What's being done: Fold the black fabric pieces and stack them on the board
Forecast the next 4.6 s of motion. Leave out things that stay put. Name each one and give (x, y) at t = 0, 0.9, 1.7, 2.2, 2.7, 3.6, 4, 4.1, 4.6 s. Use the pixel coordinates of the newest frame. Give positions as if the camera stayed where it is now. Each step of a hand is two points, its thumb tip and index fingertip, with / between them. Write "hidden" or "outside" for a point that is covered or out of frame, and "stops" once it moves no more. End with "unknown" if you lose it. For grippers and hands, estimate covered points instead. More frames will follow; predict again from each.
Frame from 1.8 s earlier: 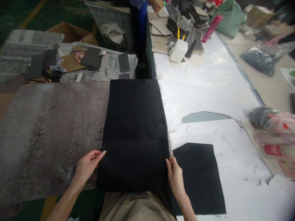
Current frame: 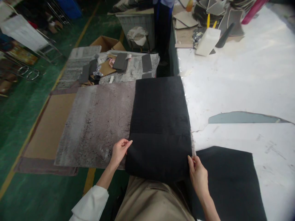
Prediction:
black fabric piece: (159, 157) (159, 158) (161, 160) (165, 165) stops
black fabric piece with angled corner: (228, 185) (228, 185) (228, 185) (235, 196) outside (212, 209) (210, 208) (210, 207) outside
left hand: (132, 141)/(130, 145) (133, 142)/(130, 145) (166, 173)/(171, 159) (166, 173)/(172, 159) (192, 188)/(192, 175) (227, 207)/(217, 195) (225, 209)/(215, 195) (225, 209)/(214, 195) outside
right hand: (189, 158)/(190, 163) (190, 157)/(189, 162) (199, 164)/(199, 166) (218, 178)/(216, 180) outside (239, 211)/(249, 212) (232, 209)/(243, 217) (234, 209)/(243, 218) outside

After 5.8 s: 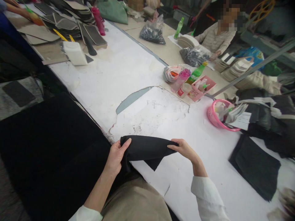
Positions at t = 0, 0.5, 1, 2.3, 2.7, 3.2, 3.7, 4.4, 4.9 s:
black fabric piece with angled corner: (147, 150) (155, 150) (102, 190) (60, 187) (62, 187) (62, 185) (61, 184) (64, 182) (94, 170)
left hand: (132, 139)/(132, 140) (136, 151)/(138, 147) outside/(55, 215) (22, 207)/(25, 216) (23, 206)/(27, 212) (19, 203)/(25, 210) (21, 201)/(23, 211) (23, 201)/(26, 210) (41, 203)/(46, 203)
right hand: (169, 146)/(172, 149) (180, 141)/(180, 142) (148, 143)/(149, 141) (96, 143)/(104, 145) (95, 142)/(103, 144) stops

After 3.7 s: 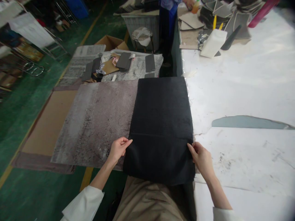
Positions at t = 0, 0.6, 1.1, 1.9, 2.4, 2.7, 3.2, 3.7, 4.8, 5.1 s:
black fabric piece with angled corner: (159, 159) (160, 159) (189, 180) outside stops
left hand: (133, 140)/(129, 144) (133, 139)/(129, 144) (140, 154)/(139, 154) (159, 161)/(160, 157) (158, 160)/(159, 157) (158, 161)/(159, 157) (157, 161)/(159, 157) (157, 161)/(158, 157) (146, 163)/(148, 156) (148, 159)/(148, 152)

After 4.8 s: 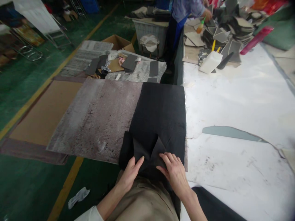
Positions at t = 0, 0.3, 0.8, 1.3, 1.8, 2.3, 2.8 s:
right hand: (158, 167)/(159, 156) (168, 169)/(161, 153) (178, 160)/(177, 152) (169, 164)/(165, 155) (166, 164)/(164, 154) (168, 163)/(165, 161) (181, 166)/(180, 158)

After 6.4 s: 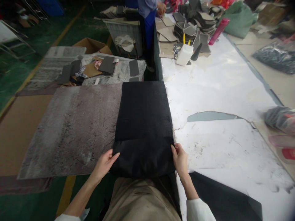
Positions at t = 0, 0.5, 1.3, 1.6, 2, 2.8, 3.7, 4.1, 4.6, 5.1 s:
right hand: (173, 145)/(172, 147) (174, 148)/(175, 152) (170, 141)/(172, 145) stops

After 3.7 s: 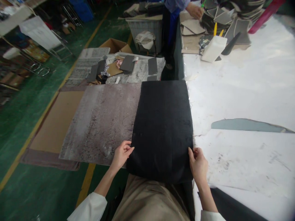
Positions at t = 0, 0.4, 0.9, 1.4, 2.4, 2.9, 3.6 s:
black fabric piece with angled corner: (235, 207) (235, 207) (235, 207) (235, 207) (235, 207) (235, 207) outside
left hand: (134, 147)/(131, 144) (134, 147)/(131, 144) (134, 147)/(131, 143) (151, 153)/(153, 143) (153, 154)/(150, 140) (153, 157)/(150, 141) (172, 178)/(172, 166)
right hand: (190, 148)/(191, 152) (190, 148)/(191, 152) (190, 148)/(191, 152) (190, 148)/(191, 152) (180, 153)/(184, 143) (206, 212)/(209, 203) outside/(218, 220)

